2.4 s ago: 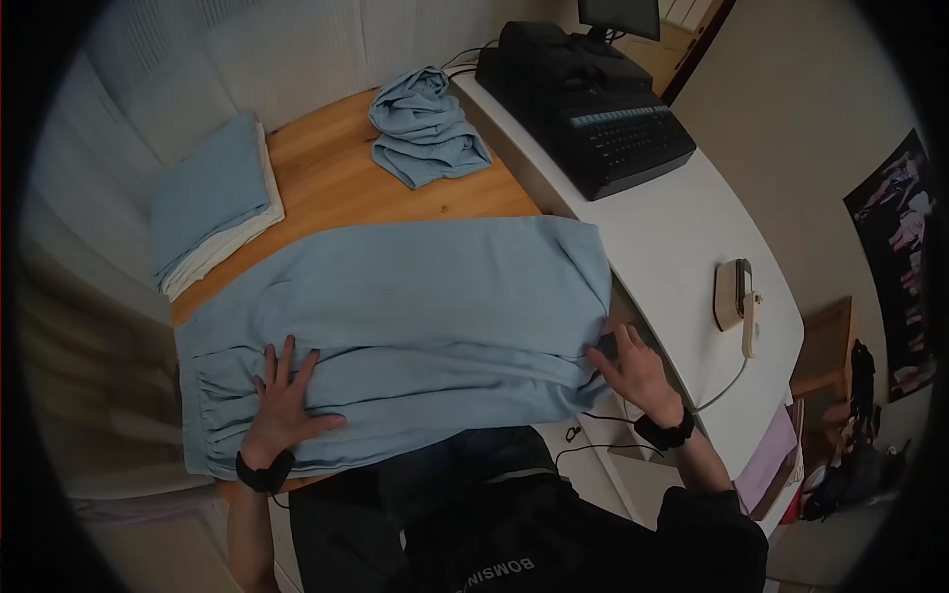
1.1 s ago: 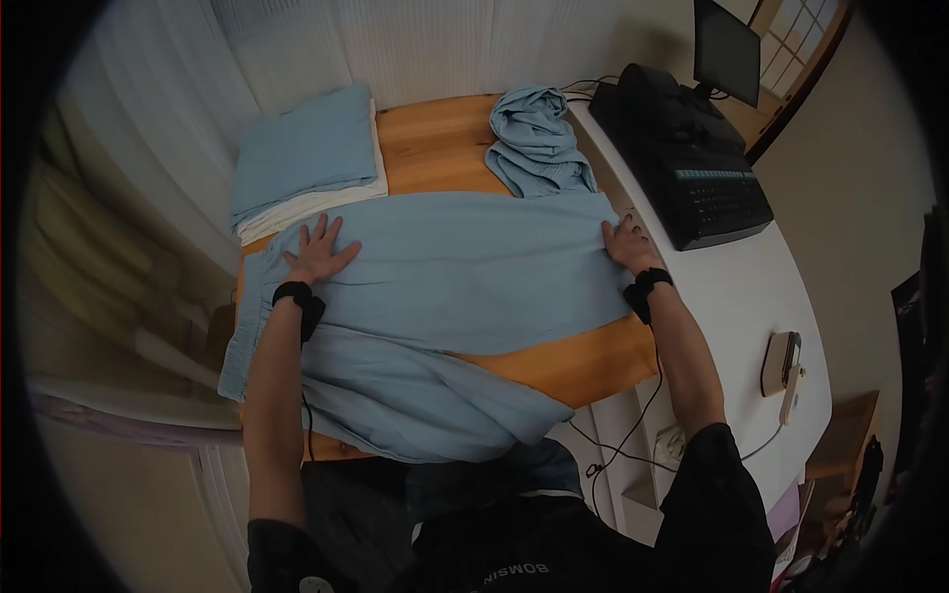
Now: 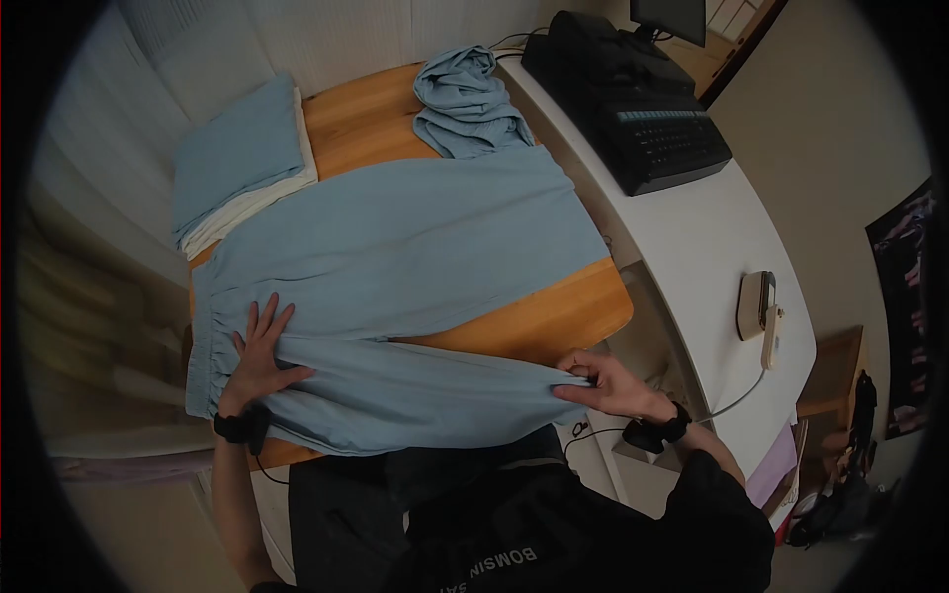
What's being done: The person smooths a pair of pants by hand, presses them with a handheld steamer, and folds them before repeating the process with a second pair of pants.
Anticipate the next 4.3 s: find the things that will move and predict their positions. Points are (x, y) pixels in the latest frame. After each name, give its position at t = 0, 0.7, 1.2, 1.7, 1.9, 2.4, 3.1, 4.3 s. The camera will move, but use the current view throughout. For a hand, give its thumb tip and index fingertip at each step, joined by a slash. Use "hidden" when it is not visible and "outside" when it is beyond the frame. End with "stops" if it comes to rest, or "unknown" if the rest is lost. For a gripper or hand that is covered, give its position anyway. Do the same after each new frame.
light blue elastic-waist pants: (393, 304) (384, 299) (397, 297) (388, 292) (378, 289) (366, 281) (386, 270) (377, 294)
crumpled light blue garment: (467, 104) (467, 104) (467, 104) (467, 104) (462, 101) (399, 81) stops
left hand: (314, 380)/(292, 307) (265, 324)/(243, 290) (255, 359)/(225, 323) (245, 337)/(226, 303) (274, 292)/(246, 258) (287, 299)/(250, 259) (297, 316)/(273, 273) (249, 377)/(211, 354)
right hand: (556, 392)/(558, 379) (554, 268)/(563, 222) (546, 249)/(563, 206) (506, 190)/(508, 146) (451, 177)/(464, 139) (379, 148)/(378, 124) (494, 234)/(498, 187) (559, 293)/(563, 246)

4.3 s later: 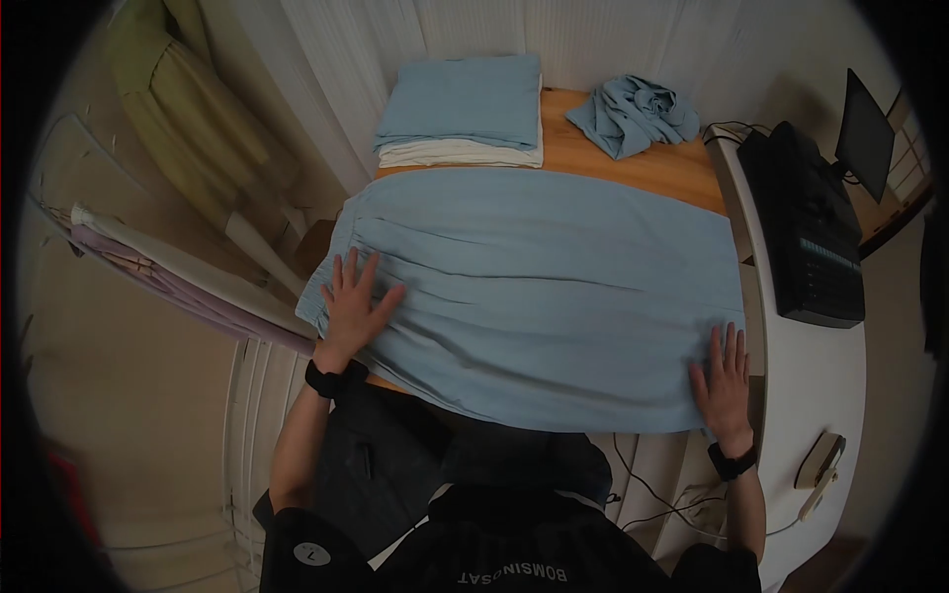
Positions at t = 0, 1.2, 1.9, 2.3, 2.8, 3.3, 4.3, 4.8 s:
light blue elastic-waist pants: (541, 289) (567, 292) (554, 292) (554, 292) (554, 292) (554, 292) (554, 292) (537, 287)
cream handheld steamer: (821, 464) (821, 464) (822, 466) (821, 463) (523, 231) (414, 218) (397, 302) (700, 282)
left hand: (402, 295)/(373, 257) (427, 222)/(402, 194) unknown
right hand: (699, 367)/(720, 330) (659, 342)/(670, 302) (806, 485)/(826, 489) (820, 478)/(816, 478) (536, 274)/(518, 287) (419, 226)/(419, 249) (406, 332)/(410, 344) (692, 295)/(683, 298)

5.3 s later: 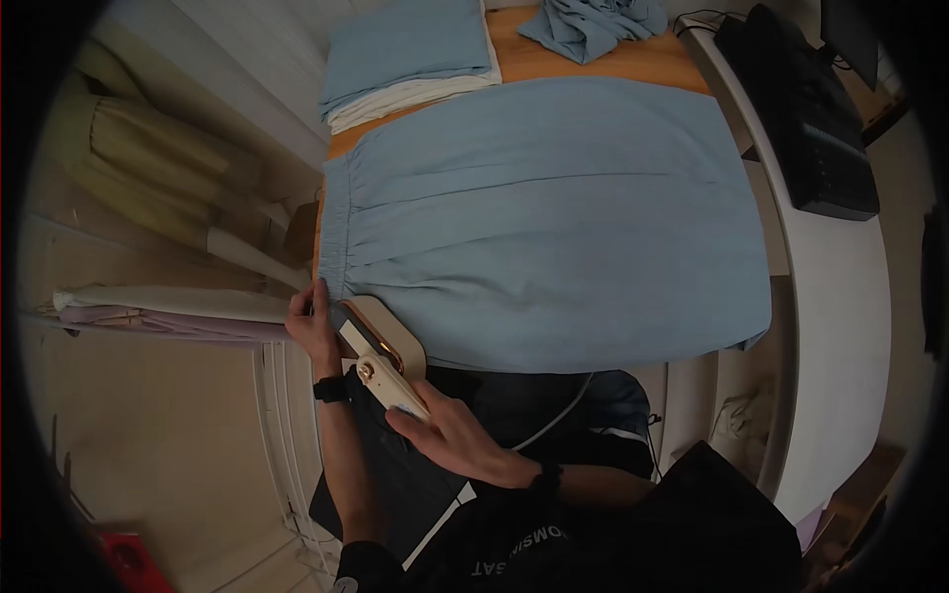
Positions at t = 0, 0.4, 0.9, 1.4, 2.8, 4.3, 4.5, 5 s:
light blue elastic-waist pants: (541, 215) (546, 216) (564, 212) stops
cream handheld steamer: (381, 353) (693, 271) (580, 241) (665, 197) (783, 261) (473, 140) (619, 107) (755, 158)
left hand: (319, 285)/(320, 287) (293, 280)/(297, 280) (395, 206)/(390, 177) (364, 210)/(351, 184) (363, 227)/(346, 192) unknown
right hand: (390, 415)/(400, 400) (703, 333)/(691, 332) (582, 310)/(573, 306) (691, 244)/(674, 249) (775, 309)/(763, 305) (490, 161)/(488, 176) (641, 123)/(631, 141) (784, 210)/(763, 213)

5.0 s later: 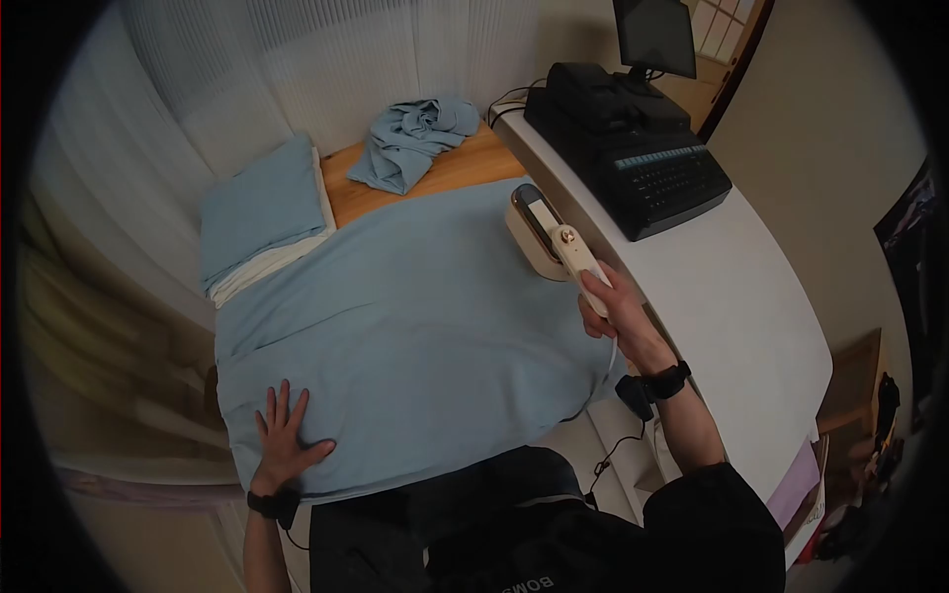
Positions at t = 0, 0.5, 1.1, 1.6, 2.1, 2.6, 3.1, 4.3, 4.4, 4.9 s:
light blue elastic-waist pants: (423, 338) (423, 338) (423, 338) (423, 338) (416, 334) (412, 341) (413, 342) (387, 363) (396, 374) (420, 368)
cream handheld steamer: (546, 236) (560, 249) (754, 324) (765, 339) stops
right hand: (584, 269)/(571, 278) (590, 267)/(576, 277) (780, 360)/(770, 369) (798, 350)/(813, 340) (510, 288)/(504, 284) (588, 275)/(582, 271) (580, 254)/(574, 254) (595, 293)/(596, 286) (597, 351)/(595, 343) (613, 357)/(603, 347)

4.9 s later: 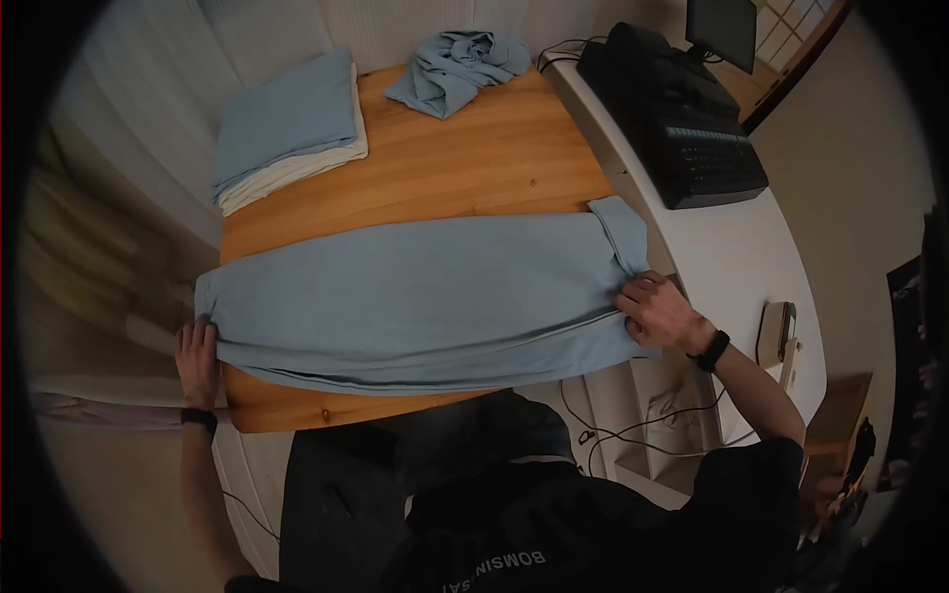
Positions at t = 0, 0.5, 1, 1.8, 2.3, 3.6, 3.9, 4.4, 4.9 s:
light blue elastic-waist pants: (430, 301) (441, 316) (460, 320) (460, 321) (443, 266) (418, 260) (422, 268) (418, 268) (369, 274)
left hand: (206, 347)/(208, 327) (187, 380)/(188, 361) (199, 373)/(192, 356) (188, 350)/(197, 337) (129, 282)/(141, 270) (157, 359)/(167, 350) (166, 359)/(166, 348) (170, 361)/(162, 348) (144, 343)/(136, 330)
right hand: (637, 319)/(630, 307) (672, 322)/(665, 309) (668, 351)/(643, 358) (675, 333)/(652, 327) (701, 191)/(695, 194) (650, 230)/(654, 224) (659, 251)/(662, 251) (656, 265)/(659, 262) (641, 273)/(655, 267)

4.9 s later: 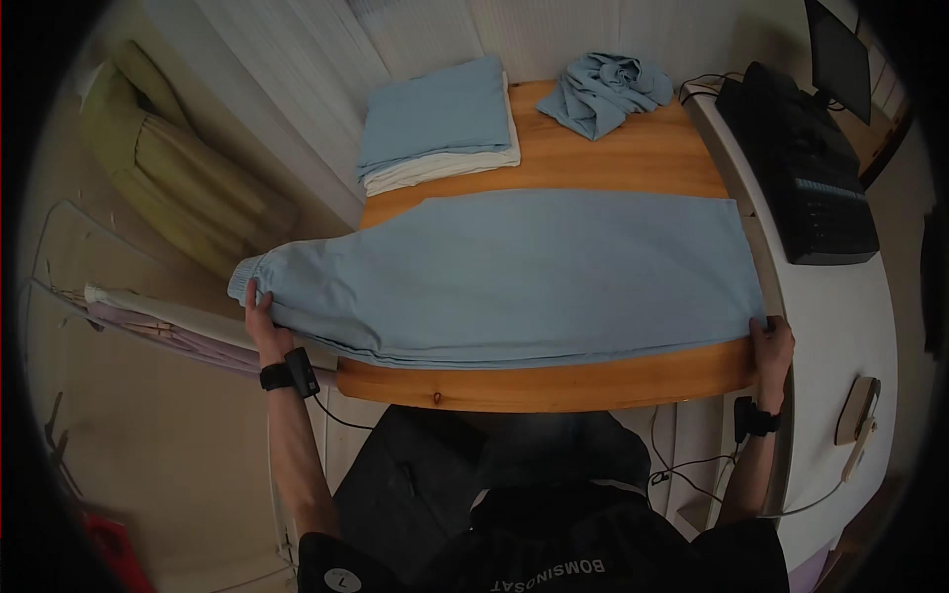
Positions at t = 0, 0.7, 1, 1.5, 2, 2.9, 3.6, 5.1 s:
light blue elastic-waist pants: (512, 277) (589, 276) (593, 276) (581, 277) (525, 278) (476, 284) (491, 300) (423, 103)
left hand: (264, 294)/(257, 280) (526, 310)/(524, 284) (545, 343)/(541, 310) (556, 349)/(553, 312) (542, 364)/(532, 317) (368, 311)/(388, 305) (412, 355)/(405, 349) (353, 147)/(346, 147)
right hand: (755, 323)/(768, 320) (758, 325)/(767, 326) (759, 325)/(768, 325) (769, 316)/(776, 319) (710, 175)/(707, 179) (398, 359)/(387, 341) (605, 350)/(616, 360) (491, 132)/(495, 128)

